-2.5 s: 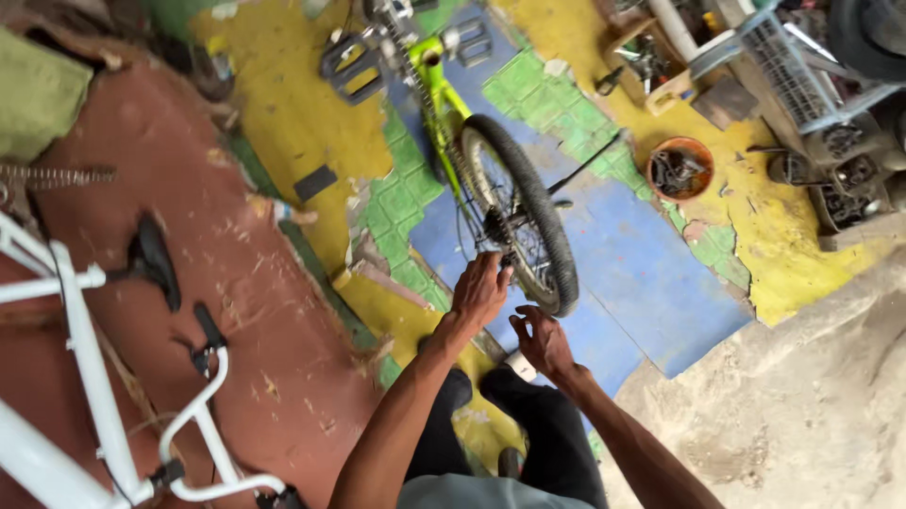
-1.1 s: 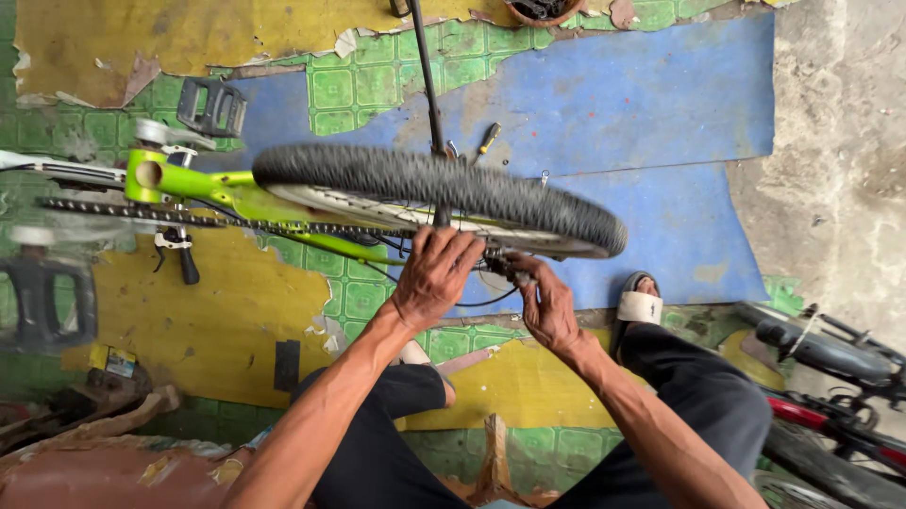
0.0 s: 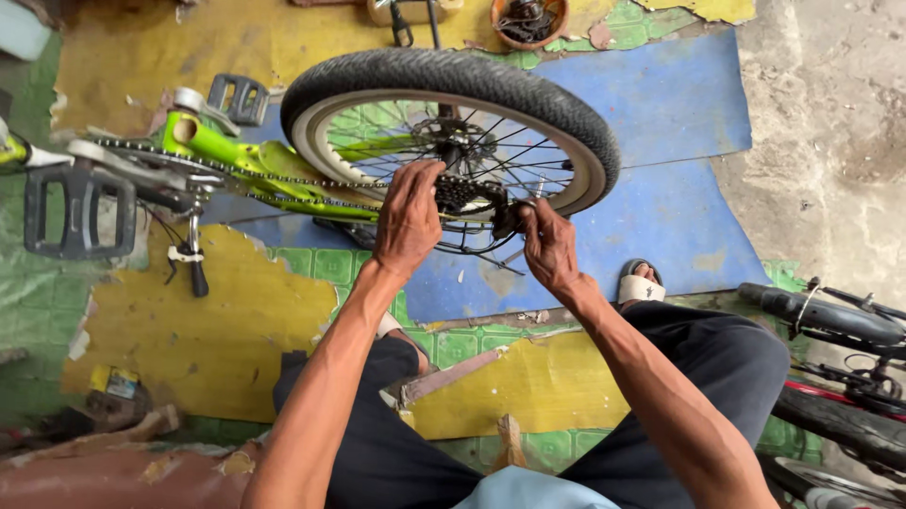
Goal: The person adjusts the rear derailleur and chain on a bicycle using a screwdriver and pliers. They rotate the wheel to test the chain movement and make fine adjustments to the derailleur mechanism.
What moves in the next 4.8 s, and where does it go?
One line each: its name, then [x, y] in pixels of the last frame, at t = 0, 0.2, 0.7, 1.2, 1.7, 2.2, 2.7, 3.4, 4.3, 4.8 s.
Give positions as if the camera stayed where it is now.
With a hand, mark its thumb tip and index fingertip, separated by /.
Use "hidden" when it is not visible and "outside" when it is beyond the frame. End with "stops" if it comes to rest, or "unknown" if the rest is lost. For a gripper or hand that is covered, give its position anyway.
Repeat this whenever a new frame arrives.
black rear derailleur: [507, 216] [504, 219] [494, 227] [490, 228] [490, 228] stops
left hand: [430, 191]/[439, 166] [417, 200]/[421, 175] [474, 245]/[464, 241] [469, 254]/[451, 252] [484, 240]/[475, 233] [482, 252]/[467, 240] [463, 265]/[451, 252] [457, 250]/[445, 223] [460, 236]/[448, 223] [457, 253]/[466, 244]
right hand: [524, 205]/[522, 211] [522, 204]/[520, 211] [516, 208]/[506, 215] [511, 212]/[506, 202] [513, 218]/[516, 210] [505, 210]/[508, 217] [504, 225]/[504, 219] [511, 220]/[509, 213] stops

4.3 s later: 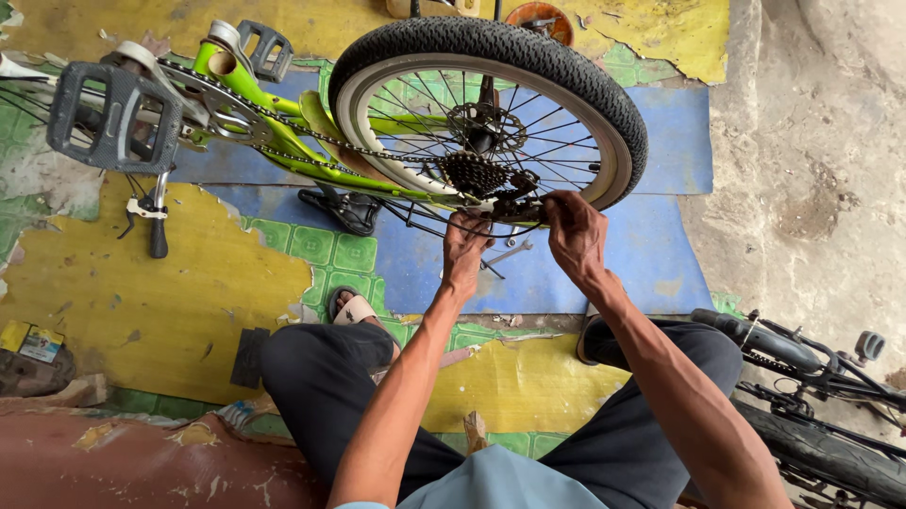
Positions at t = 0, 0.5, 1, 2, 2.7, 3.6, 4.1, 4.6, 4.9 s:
black rear derailleur: [518, 208] [517, 210] [521, 216] [519, 224] [518, 221] [522, 217] [518, 212] [503, 203] [491, 206]
left hand: [493, 215]/[482, 202] [488, 232]/[495, 225] [498, 210]/[515, 215] [504, 217]/[512, 221] [498, 217]/[509, 220] [517, 207]/[525, 209] [510, 210]/[515, 208] [501, 218]/[503, 211] [490, 223]/[497, 214]
right hand: [549, 199]/[548, 197] [549, 205]/[547, 202] [547, 214]/[541, 207] [550, 234]/[550, 211] [531, 246]/[534, 236] [535, 247]/[524, 232] [541, 242]/[530, 228] [512, 216]/[514, 211] [511, 216]/[510, 201]

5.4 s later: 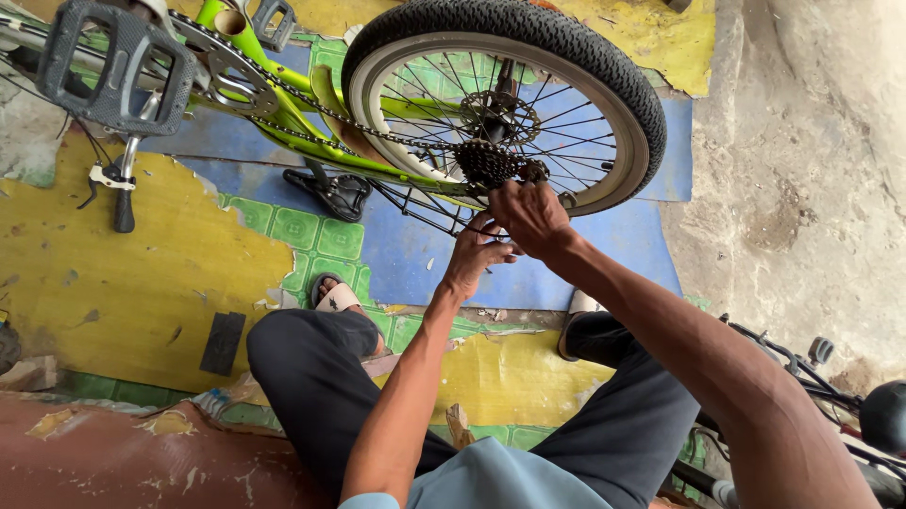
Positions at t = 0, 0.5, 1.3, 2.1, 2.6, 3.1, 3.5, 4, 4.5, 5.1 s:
black rear derailleur: [524, 178] [514, 190] [506, 195] [506, 197] [520, 198] [525, 203] [547, 198] [564, 209] [583, 214] [577, 215]
left hand: [510, 242]/[512, 211] [502, 224]/[506, 210] [492, 223]/[476, 197] [494, 222]/[489, 200] [503, 206]/[494, 196] [510, 211]/[499, 195] [501, 237]/[477, 228] [543, 192]/[562, 185] [549, 180]/[566, 168] [525, 207]/[543, 173]
right hand: [509, 214]/[504, 193] [514, 201]/[509, 190] [509, 206]/[507, 192] [507, 211]/[514, 200] [512, 225]/[536, 197] [521, 227]/[550, 211] [541, 219]/[570, 212] [552, 217]/[574, 209] [568, 223]/[595, 211] [565, 224]/[591, 215]

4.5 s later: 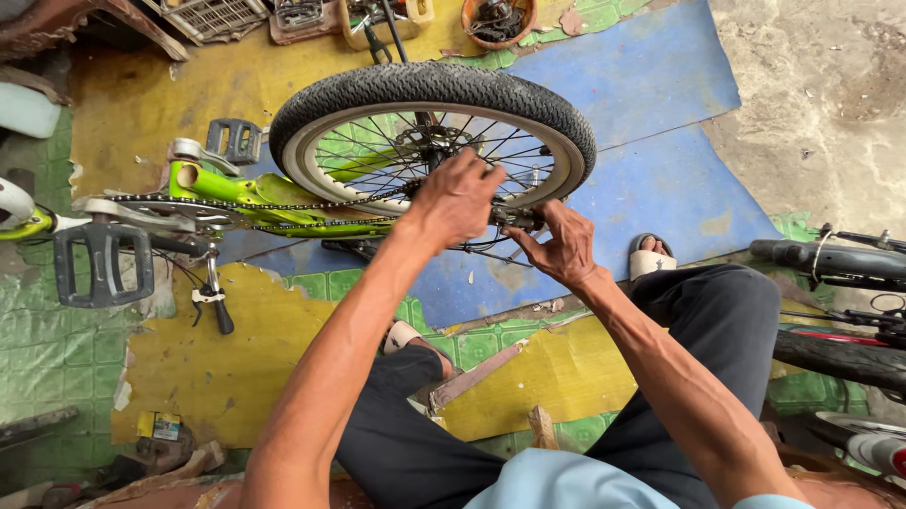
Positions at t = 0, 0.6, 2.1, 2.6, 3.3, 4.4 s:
black rear derailleur: [518, 218] [516, 219] [502, 230] [500, 208] [479, 211] [485, 214]
left hand: [478, 196]/[490, 177] [469, 228]/[470, 191] [474, 226]/[475, 227] [466, 177]/[476, 174] [458, 153]/[472, 151] [467, 183]/[470, 180]
right hand: [507, 232]/[529, 211] [507, 233]/[531, 213] [502, 256]/[507, 232] [493, 224]/[504, 208] [493, 201]/[477, 194] [483, 188]/[484, 202]

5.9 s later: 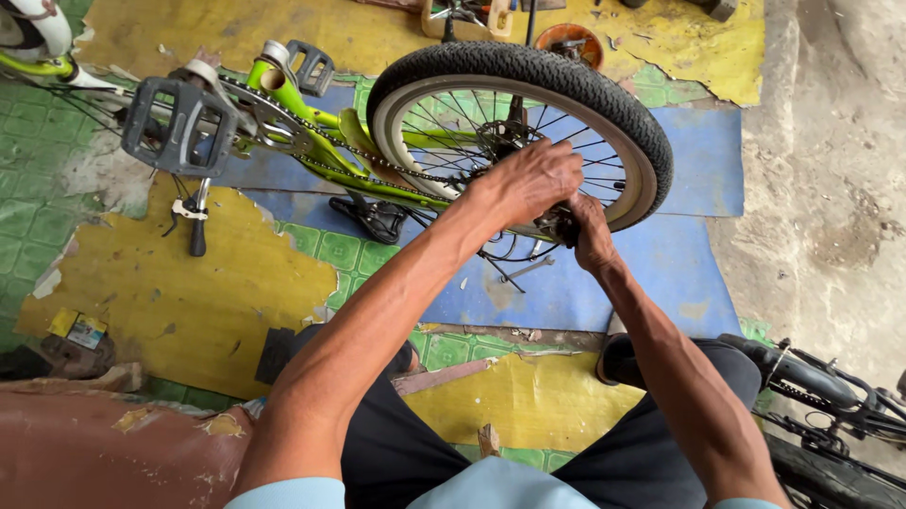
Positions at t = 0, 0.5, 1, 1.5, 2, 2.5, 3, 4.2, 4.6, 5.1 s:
black rear derailleur: [562, 225] [547, 218] [545, 221] [542, 218] [546, 217] [549, 214] [549, 226] [550, 222] [538, 235] [536, 228]
left hand: [551, 185]/[556, 185] [540, 184]/[551, 179] [537, 179]/[547, 176] [532, 176]/[541, 176] [532, 178]/[541, 174] [528, 169]/[532, 169] [528, 217]/[524, 181] [512, 216]/[496, 211] [499, 222]/[488, 221] [478, 232]/[472, 219]
right hand: [566, 191]/[545, 206] [561, 194]/[539, 220] [566, 192]/[538, 219] [561, 191]/[533, 218] [563, 190]/[536, 212] [560, 195]/[538, 209] [547, 199]/[536, 215] [570, 184]/[541, 215] [552, 200]/[532, 227] [577, 214]/[553, 226]

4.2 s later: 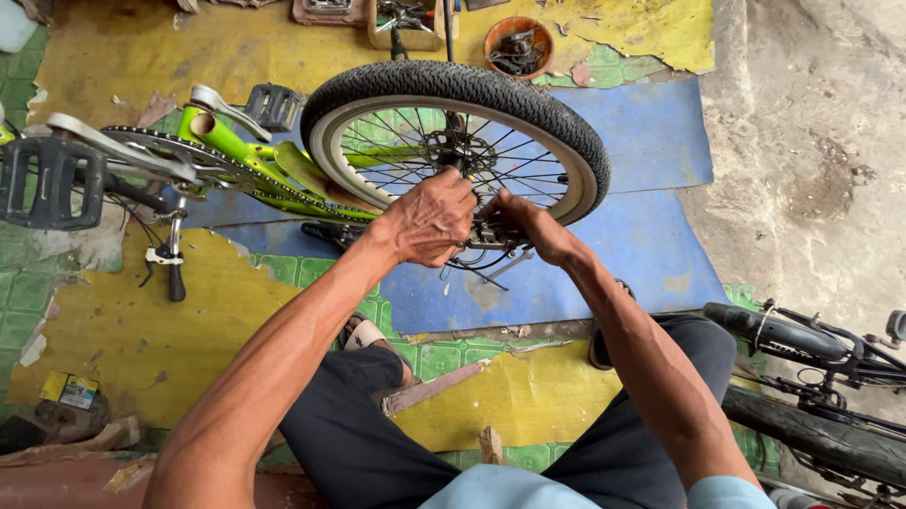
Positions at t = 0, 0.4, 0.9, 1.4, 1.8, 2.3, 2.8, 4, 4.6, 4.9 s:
black rear derailleur: [495, 226] [486, 241] [480, 235] [463, 238] [472, 227] [477, 226] [481, 224] hidden [467, 194] [470, 189]
bicycle chain: [304, 195] [300, 196] [296, 192] [297, 196] [299, 198] [303, 198] [306, 200] [345, 177] [346, 161] [348, 164]
left hand: [451, 227]/[434, 225] [443, 234]/[430, 235] [423, 247]/[414, 235] [400, 251]/[400, 241] [417, 236]/[414, 236] [420, 236]/[417, 235] [465, 194]/[458, 194] [492, 196]/[479, 196] [481, 183]/[520, 190] [467, 180]/[521, 188]
right hand: [508, 186]/[487, 220] [493, 204]/[479, 233] [517, 216]/[498, 230] [486, 236]/[488, 232] [488, 242]/[508, 208] [449, 246]/[478, 172] [470, 233]/[481, 214] [429, 216]/[440, 203] [437, 195]/[439, 184] [437, 197]/[439, 186]

